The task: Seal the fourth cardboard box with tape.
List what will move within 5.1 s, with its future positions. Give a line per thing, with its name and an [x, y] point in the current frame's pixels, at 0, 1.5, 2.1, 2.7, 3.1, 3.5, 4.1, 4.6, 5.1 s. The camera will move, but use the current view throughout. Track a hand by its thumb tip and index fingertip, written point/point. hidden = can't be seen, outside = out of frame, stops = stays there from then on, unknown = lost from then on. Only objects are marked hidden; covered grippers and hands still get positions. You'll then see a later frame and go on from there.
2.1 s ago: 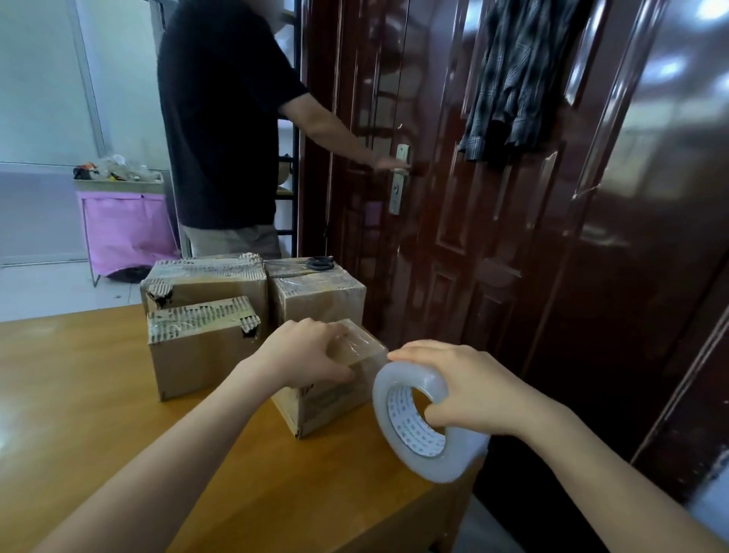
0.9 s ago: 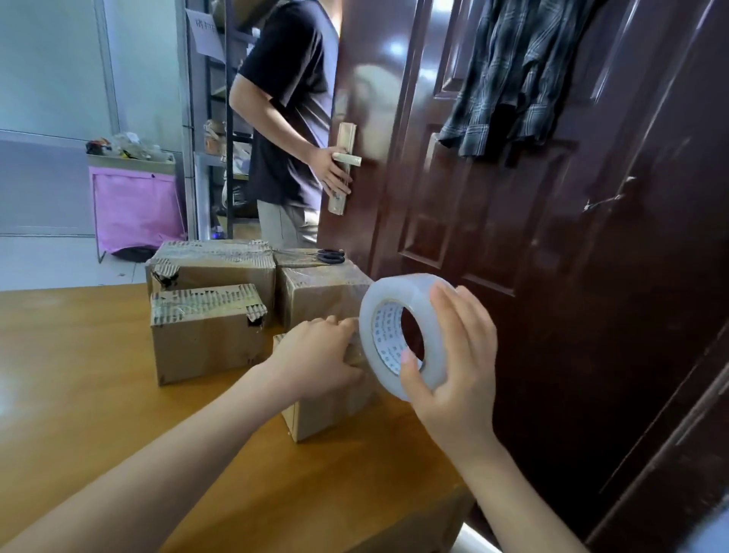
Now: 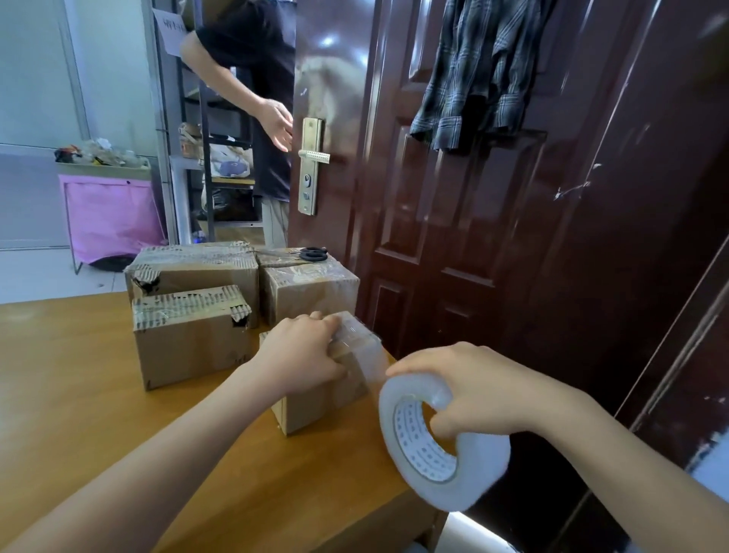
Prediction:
small cardboard box: [321, 379] [306, 378] [315, 380] [317, 380] [320, 381] [321, 371] [311, 356] [303, 342] [301, 344]
roll of clear packing tape: [442, 439] [401, 392] [400, 377] [401, 380] [417, 390] [416, 390] [410, 381] stops
left hand: [353, 358]/[344, 308] [335, 386]/[351, 314] [348, 362]/[362, 316] [350, 363]/[370, 319] [344, 371]/[370, 327] [342, 362]/[365, 321] [351, 331]/[358, 320] [375, 335]/[355, 313] [378, 335]/[353, 309]
right hand: [426, 423]/[377, 368] [416, 387]/[373, 321] [413, 376]/[431, 336] [414, 396]/[426, 340] [438, 398]/[417, 332] [438, 389]/[408, 322] [379, 251]/[381, 267] [321, 242]/[315, 243] [322, 247]/[324, 240]

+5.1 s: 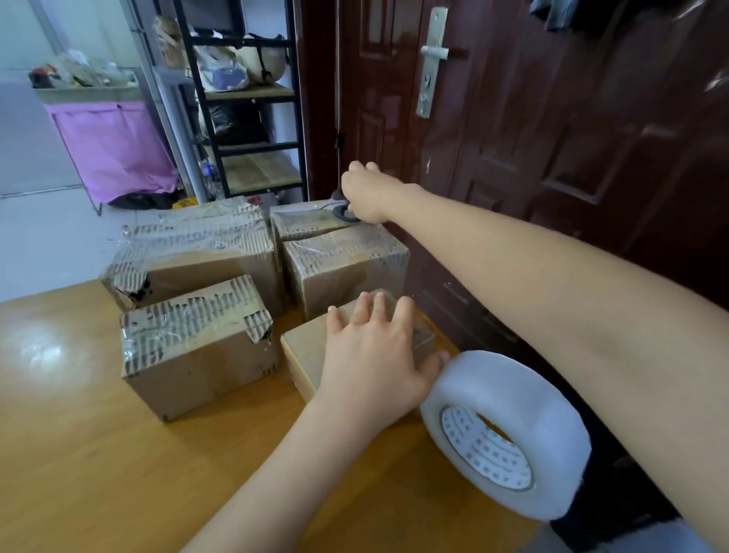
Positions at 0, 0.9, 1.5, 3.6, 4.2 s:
small cardboard box: [342, 359] [355, 354] [354, 356] [344, 353] [363, 390]
roll of clear packing tape: [505, 433] [505, 433] [505, 433] [494, 446] [499, 461]
black-handled scissors: [335, 209] [531, 323] [512, 320] [345, 231] [345, 231]
left hand: [445, 347]/[405, 302] [462, 352]/[404, 290] [461, 352]/[400, 292] [447, 347]/[401, 301] [430, 328]/[407, 293]
right hand: [352, 201]/[354, 188] [563, 345]/[546, 325] [534, 340]/[528, 321] [448, 334]/[452, 349] [448, 355]/[459, 362]

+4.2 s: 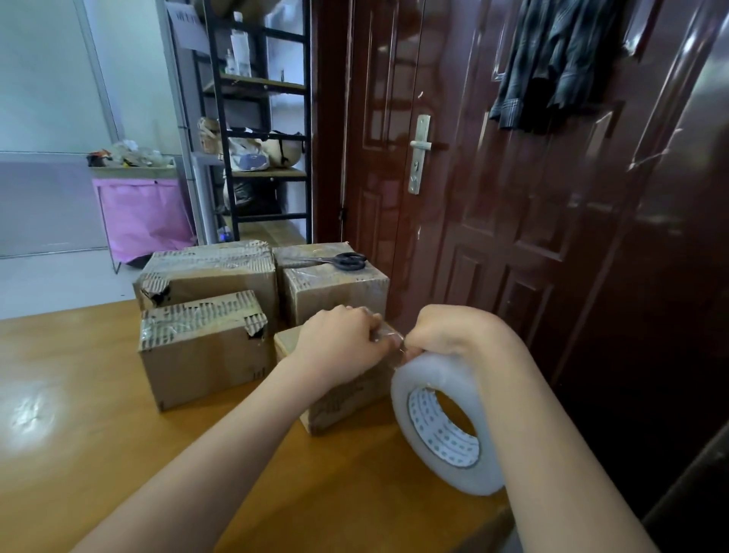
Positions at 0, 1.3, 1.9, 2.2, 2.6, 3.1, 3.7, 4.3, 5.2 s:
small cardboard box: [339, 379] [340, 372] [327, 366] [343, 371] [343, 371] [343, 362] [359, 389] [357, 383] [361, 389]
roll of clear packing tape: [449, 423] [472, 442] [462, 435] [462, 436] [466, 438] [469, 441] [473, 443] stops
left hand: [399, 330]/[383, 307] [387, 355]/[379, 308] [390, 346]/[369, 320] [330, 264]/[339, 265] [322, 399]/[284, 339] [343, 399]/[283, 316] [334, 397]/[321, 342] [336, 399]/[332, 356] [337, 412]/[324, 338]
right hand: [415, 354]/[422, 355] [439, 356]/[427, 366] [430, 355]/[420, 359] [435, 357]/[423, 364] [439, 353]/[431, 358] [443, 356]/[437, 367] [442, 356]/[433, 366] stops

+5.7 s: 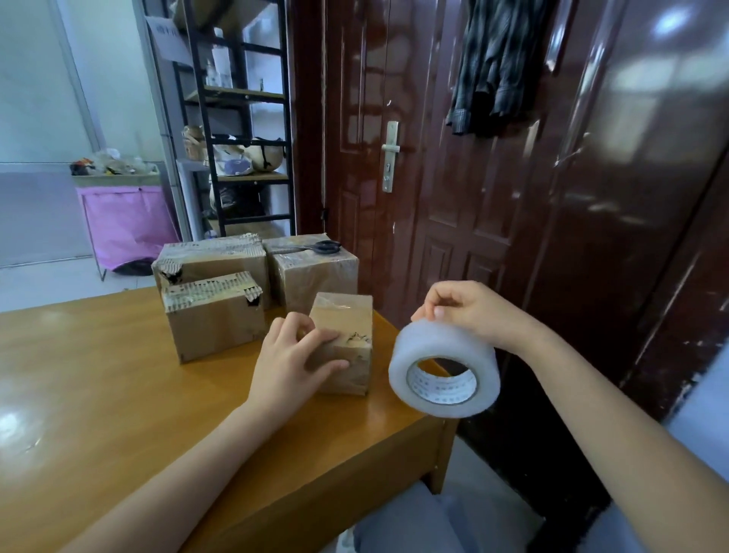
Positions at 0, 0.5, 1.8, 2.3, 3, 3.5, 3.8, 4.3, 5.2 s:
small cardboard box: [342, 343] [371, 352] [371, 352] [371, 352] [371, 352] [371, 352] [371, 352] [371, 352] [374, 316]
roll of clear packing tape: [444, 369] [487, 374] [465, 273] [454, 289] [465, 325] [468, 339] [462, 343] [455, 348] [467, 350]
left hand: [342, 362]/[332, 333] [420, 314]/[417, 319] [387, 243]/[393, 263] [319, 251]/[332, 257] [269, 314]/[282, 324] [268, 331]/[276, 341] [263, 337]/[272, 349] [295, 369]/[295, 386] [340, 334]/[347, 336]
right hand: [435, 314]/[428, 324] [463, 315]/[452, 326] [478, 288]/[508, 221] [482, 286]/[464, 241] [495, 304]/[464, 270] [496, 320]/[457, 290] [488, 327]/[450, 296] [481, 331]/[434, 310] [495, 344]/[453, 309]

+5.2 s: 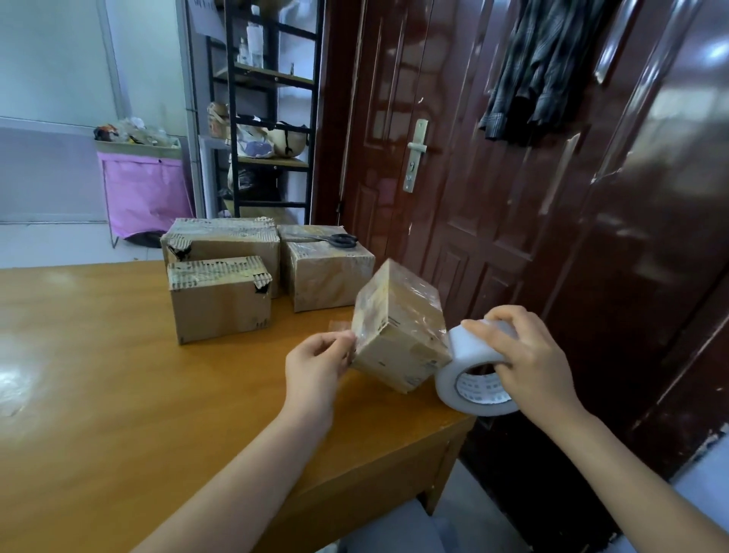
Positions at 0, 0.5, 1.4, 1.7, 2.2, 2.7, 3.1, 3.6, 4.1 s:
small cardboard box: [399, 326] [403, 323] [399, 345] [399, 358] [411, 366] [384, 364] [394, 366] [406, 356] [406, 366]
roll of clear packing tape: [481, 368] [481, 370] [481, 369] [468, 368] [443, 310] [408, 295] [420, 301] [501, 384] [503, 385]
left hand: [349, 335]/[355, 338] [360, 336]/[355, 333] [331, 356]/[338, 341] [405, 332]/[394, 298] [409, 370]/[397, 312] [400, 351]/[396, 311] [394, 349]/[391, 309] [393, 354]/[393, 318] [431, 383]/[440, 316]
right hand: [512, 366]/[471, 323] [517, 363]/[477, 320] [514, 352]/[474, 317] [495, 347]/[450, 318] [438, 274]/[408, 258] [412, 278]/[400, 220] [452, 293]/[410, 242] [511, 352]/[446, 355] [512, 353]/[446, 347]

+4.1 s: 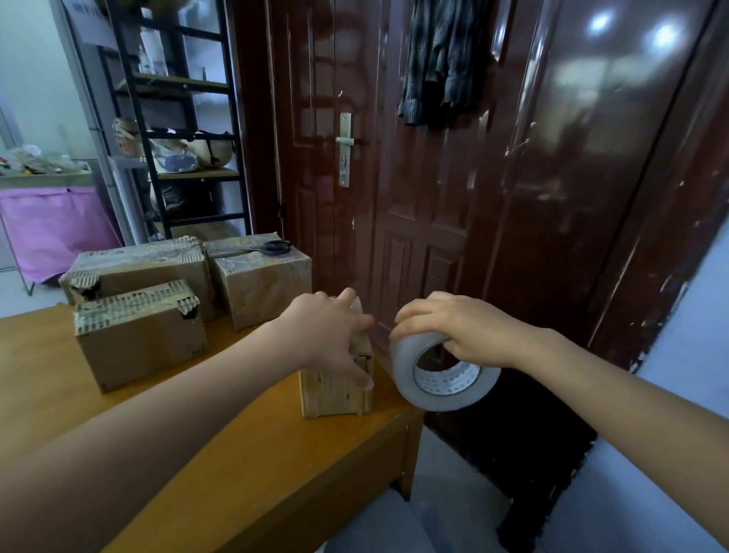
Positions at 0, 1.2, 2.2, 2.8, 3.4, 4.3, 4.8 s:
small cardboard box: [337, 367] [318, 358] [324, 362] [310, 364] [306, 365] [311, 368] [306, 357]
roll of clear packing tape: [445, 363] [386, 303] [439, 350] [363, 297] [354, 294] [418, 359] [417, 326]
left hand: [379, 375]/[379, 307] [316, 367]/[308, 317] [356, 370]/[363, 305] [319, 374]/[300, 310] [308, 370]/[299, 315] [354, 373]/[320, 309] [348, 361]/[332, 302]
right hand: [450, 330]/[387, 337] [413, 294]/[365, 254] [462, 330]/[407, 302] [385, 277]/[337, 227] [376, 299]/[362, 239] [446, 342]/[384, 317] [448, 312]/[385, 273]

